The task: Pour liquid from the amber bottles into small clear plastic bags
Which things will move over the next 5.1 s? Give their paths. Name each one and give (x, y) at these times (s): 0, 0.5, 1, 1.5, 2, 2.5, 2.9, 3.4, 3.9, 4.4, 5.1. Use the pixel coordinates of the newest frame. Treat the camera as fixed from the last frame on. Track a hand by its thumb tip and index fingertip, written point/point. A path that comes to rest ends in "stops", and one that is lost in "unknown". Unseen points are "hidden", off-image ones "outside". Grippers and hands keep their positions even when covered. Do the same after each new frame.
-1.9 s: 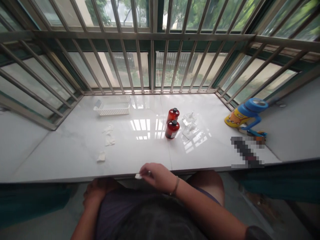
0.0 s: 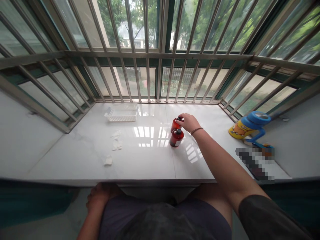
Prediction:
amber bottle: (177, 125) (152, 136) (143, 148) stops
amber bottle: (177, 138) (177, 138) (177, 138) (177, 138) (177, 138) (177, 138) (174, 139) (177, 129) (178, 125) stops
black bottle cap: (179, 119) (154, 130) (143, 142) stops
clear square plastic container: (193, 129) (193, 129) (193, 129) (192, 130) (188, 151) (161, 159) (163, 157) stops
clear square plastic container: (197, 139) (197, 139) (197, 139) (197, 139) (197, 139) (197, 139) (197, 139) (197, 139) (197, 139) (197, 137) (194, 131)
left hand: (109, 181)/(101, 185) (109, 181)/(102, 185) (109, 180)/(102, 185) (109, 180)/(102, 185) (109, 181)/(102, 185) (109, 182)/(101, 185) (109, 181)/(102, 185) (108, 182)/(102, 186) (109, 181)/(102, 186) (108, 181)/(101, 185) (127, 199)/(123, 193)
right hand: (177, 121)/(179, 118) (154, 133)/(152, 131) (164, 126)/(163, 125) (196, 123)/(194, 123) (192, 142)/(188, 137) (164, 153)/(161, 151) (177, 132)/(178, 127) (179, 123)/(178, 117) (193, 126)/(196, 121) (200, 128)/(200, 128) (166, 155)/(166, 144)

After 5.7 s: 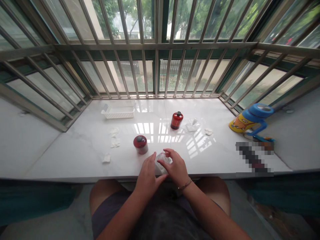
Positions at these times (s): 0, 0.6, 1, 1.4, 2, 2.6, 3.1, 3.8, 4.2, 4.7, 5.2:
crumpled white tissue: hidden hidden hidden (166, 162) (167, 161) (167, 160) (171, 156) (172, 160) (170, 165) (172, 173) (203, 143)
left hand: (163, 173)/(156, 153) (163, 167)/(161, 154) stops
right hand: (159, 160)/(164, 151) (166, 159)/(167, 150) (174, 161)/(174, 155) (169, 165)/(168, 157) (168, 166)/(168, 157) (164, 165)/(166, 156) (169, 158)/(171, 153) (172, 162)/(173, 154) (172, 168)/(170, 161) (173, 172)/(170, 165) (202, 144)/(203, 137)

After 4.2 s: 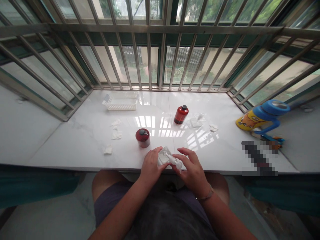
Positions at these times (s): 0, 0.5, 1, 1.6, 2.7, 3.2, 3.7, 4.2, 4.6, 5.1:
amber bottle: (143, 137) (143, 137) (143, 137) (143, 137) (143, 148) (155, 173) (157, 192) (153, 189) (154, 186) (156, 187)
black bottle cap: (142, 132) (142, 132) (142, 132) (142, 132) (144, 143) (157, 170) (164, 184) (161, 182) (161, 179) (165, 179)
clear square plastic container: (164, 157) (165, 157) (165, 156) (165, 156) (174, 148) (188, 143) stops
crumpled white tissue: (175, 161) (176, 169) (209, 140) (214, 133) (215, 130) stops
left hand: (166, 162)/(163, 148) (165, 162)/(162, 149) (166, 162)/(163, 148) (165, 161)/(163, 148) (151, 152)/(141, 141) (158, 179)/(154, 162) (157, 205)/(165, 182) (152, 203)/(160, 179) (153, 200)/(160, 178) (156, 201)/(162, 177)
right hand: (176, 164)/(174, 156) (176, 168)/(174, 160) (208, 140)/(209, 134) (219, 136)/(212, 129) (173, 153)/(179, 140) (181, 157)/(181, 152) (163, 190)/(166, 192) (162, 187)/(162, 188) (162, 188)/(159, 182) (163, 187)/(164, 182)

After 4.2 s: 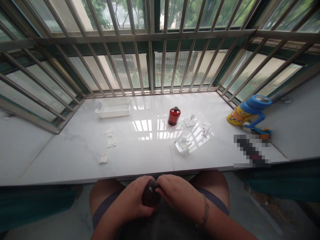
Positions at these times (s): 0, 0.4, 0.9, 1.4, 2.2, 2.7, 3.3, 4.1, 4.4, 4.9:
amber bottle: (150, 195) (151, 191) (153, 192) (150, 189) (163, 180) (168, 174) (143, 165) (146, 161) (152, 158) (154, 159)
black bottle cap: (157, 186) (157, 183) (161, 183) (180, 161) (208, 149) stops
clear square plastic container: (182, 145) (182, 145) (182, 145) (182, 145) (182, 145) (182, 145) (183, 143) (178, 148) (176, 150) (176, 152)
left hand: (150, 209)/(157, 183) (151, 206)/(156, 182) (154, 206)/(159, 181) (153, 207)/(154, 183) (171, 196)/(165, 163) (174, 186)/(167, 160) (150, 170)/(142, 155) (154, 164)/(143, 151) (160, 163)/(150, 148) (159, 163)/(152, 148)
right hand: (159, 191)/(159, 192) (159, 192)/(155, 186) (159, 191)/(161, 186) (179, 164)/(179, 163) (183, 163)/(179, 164) (177, 160)/(170, 165) (180, 147)/(191, 136) (173, 152)/(183, 139) (170, 157)/(181, 139) (172, 161)/(178, 140)

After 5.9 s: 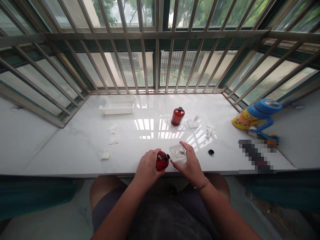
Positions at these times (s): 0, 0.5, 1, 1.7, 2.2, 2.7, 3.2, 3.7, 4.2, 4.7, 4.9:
clear square plastic container: (178, 153) (176, 154) (173, 154) (172, 154) stops
right hand: (174, 160)/(180, 142) (177, 160)/(177, 142) (177, 159)/(175, 142) (178, 158)/(171, 142) stops

